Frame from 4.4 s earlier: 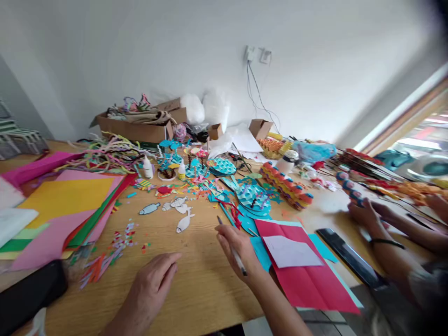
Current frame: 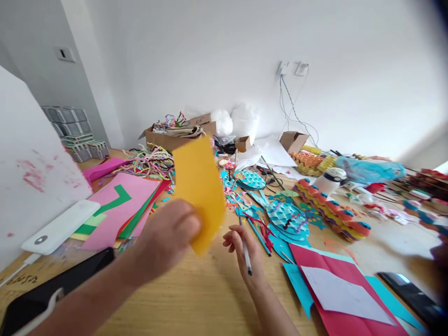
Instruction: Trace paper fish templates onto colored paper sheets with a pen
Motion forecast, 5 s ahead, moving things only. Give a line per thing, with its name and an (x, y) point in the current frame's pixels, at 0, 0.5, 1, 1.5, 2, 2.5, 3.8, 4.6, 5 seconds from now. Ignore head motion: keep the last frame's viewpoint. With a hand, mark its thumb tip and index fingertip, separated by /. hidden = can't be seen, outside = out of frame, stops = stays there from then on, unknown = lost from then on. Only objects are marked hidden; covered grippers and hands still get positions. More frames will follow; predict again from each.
yellow paper sheet: (199, 189) (240, 282) (255, 294) (245, 281) (257, 272) (268, 266) (243, 267) (230, 270) (231, 272)
white paper fish template: (212, 233) (212, 233) hidden hidden hidden (222, 231) (200, 241) (205, 240) (211, 247)
pen with black tip: (246, 248) (299, 303) (305, 292) (283, 269) (309, 273) (324, 277) (311, 276) (265, 265) (272, 268)
left hand: (193, 223)/(196, 228) (259, 324)/(254, 331) (208, 241)/(215, 236) (206, 229)/(214, 228) (204, 229)/(220, 223) (222, 254)/(226, 239) (210, 243)/(202, 253) (205, 246)/(207, 235) (211, 248)/(208, 254)
right hand: (234, 232)/(227, 231) (272, 276)/(273, 265) (288, 274)/(290, 266) (274, 261)/(275, 250) (287, 256)/(298, 247) (295, 247)/(299, 239) (290, 256)/(292, 255) (271, 264)/(264, 254) (268, 261)/(266, 257)

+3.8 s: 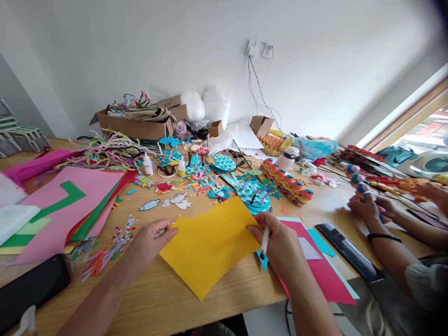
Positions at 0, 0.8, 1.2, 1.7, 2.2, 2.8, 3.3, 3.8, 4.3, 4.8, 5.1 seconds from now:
yellow paper sheet: (209, 245) (202, 249) (203, 251) (207, 248) (203, 251) (202, 255) stops
white paper fish template: (167, 229) (173, 227) (180, 232) (169, 227) (171, 229) (184, 236) (180, 234) (180, 233) (176, 231) (180, 233) (182, 233)
pen with black tip: (265, 239) (234, 238) (239, 239) (254, 237) (240, 239) (208, 229) (198, 222) (195, 225) (204, 223) stops
left hand: (177, 229)/(170, 239) (174, 232)/(177, 221) (180, 233)/(178, 239) (172, 224)/(174, 224) (171, 228)/(170, 235) (185, 230)/(184, 239) (155, 240)/(169, 241) (166, 254)/(178, 245) (166, 236)/(172, 228) (165, 238)/(178, 232) (163, 249)/(172, 241)
right hand: (250, 227)/(252, 225) (239, 236)/(233, 229) (236, 234)/(234, 231) (241, 224)/(243, 229) (237, 229)/(235, 232) (199, 233)/(199, 226) (191, 227)/(192, 222) (190, 227)/(189, 222) (186, 224)/(192, 217) (189, 230)/(193, 223) (191, 229)/(192, 225)

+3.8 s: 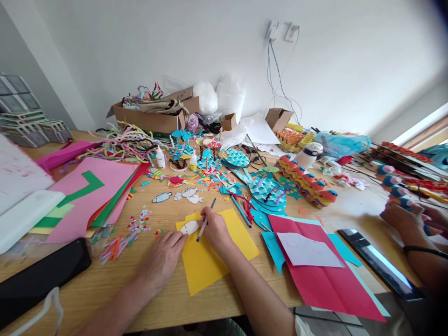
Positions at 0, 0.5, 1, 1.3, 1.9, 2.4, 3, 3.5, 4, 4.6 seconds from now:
pen with black tip: (206, 220) (216, 219) (217, 223) (214, 221) (207, 225) (205, 226) (205, 226) (215, 223) (206, 227) (205, 227)
left hand: (177, 246)/(189, 238) (177, 229)/(184, 221) (177, 231)/(190, 227) (175, 241)/(183, 235) (179, 260)/(185, 245) (178, 253)/(186, 243) (180, 248)/(186, 242) (181, 248)/(187, 241) (185, 259)/(194, 243) (190, 256)/(195, 240)

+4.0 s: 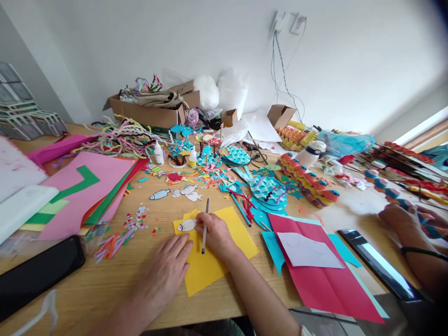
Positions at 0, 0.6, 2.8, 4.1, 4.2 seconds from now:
pen with black tip: (205, 226) (204, 226) (214, 256) (216, 220) (217, 221)
left hand: (182, 258)/(192, 243) (187, 255)/(193, 239) (188, 246)/(193, 231) (183, 224)/(187, 229) (183, 224)/(187, 228)
right hand: (199, 228)/(195, 222) (199, 227)/(195, 222) (202, 244)/(196, 241) (209, 214)/(203, 227) (207, 218)/(201, 227)

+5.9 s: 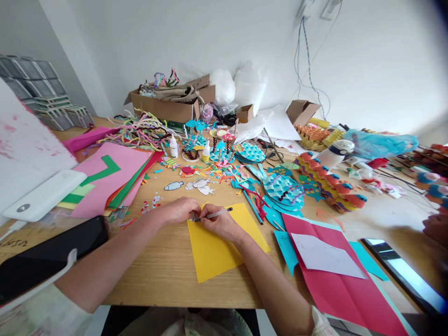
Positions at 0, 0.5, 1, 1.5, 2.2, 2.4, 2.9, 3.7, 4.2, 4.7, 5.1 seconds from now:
pen with black tip: (215, 214) (212, 217) (210, 217) (210, 217) (210, 218) (210, 218) (210, 218) (219, 216) (239, 212) (218, 222) (218, 223)
left hand: (191, 214)/(197, 221) (193, 214)/(196, 221) (191, 214)/(193, 221) (192, 214)/(193, 221) (192, 213)/(193, 221) (191, 213)/(192, 221) (191, 214)/(193, 221) (192, 213)/(199, 220) (195, 213)/(198, 220) (201, 230)/(207, 231) (205, 235)/(208, 223)
right hand: (203, 221)/(201, 221) (199, 222)/(197, 223) (198, 221)/(196, 222) (198, 221)/(196, 222) (198, 221)/(197, 223) (198, 221)/(197, 222) (199, 220)/(197, 221) (207, 220)/(206, 221) (220, 206)/(215, 207) (206, 213)/(202, 215) (206, 213)/(202, 214)

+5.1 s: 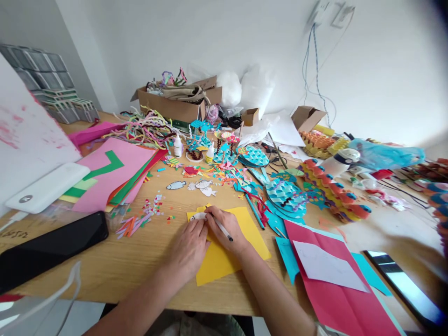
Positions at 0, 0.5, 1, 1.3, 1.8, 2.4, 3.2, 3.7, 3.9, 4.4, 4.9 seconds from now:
pen with black tip: (220, 225) (217, 208) (210, 208) (213, 210) (216, 212) (224, 215) stops
right hand: (208, 215)/(204, 215) (205, 211)/(203, 211) (199, 216)/(197, 215) (200, 215)/(199, 214) (200, 214)/(200, 214) (214, 214)/(208, 211) stops

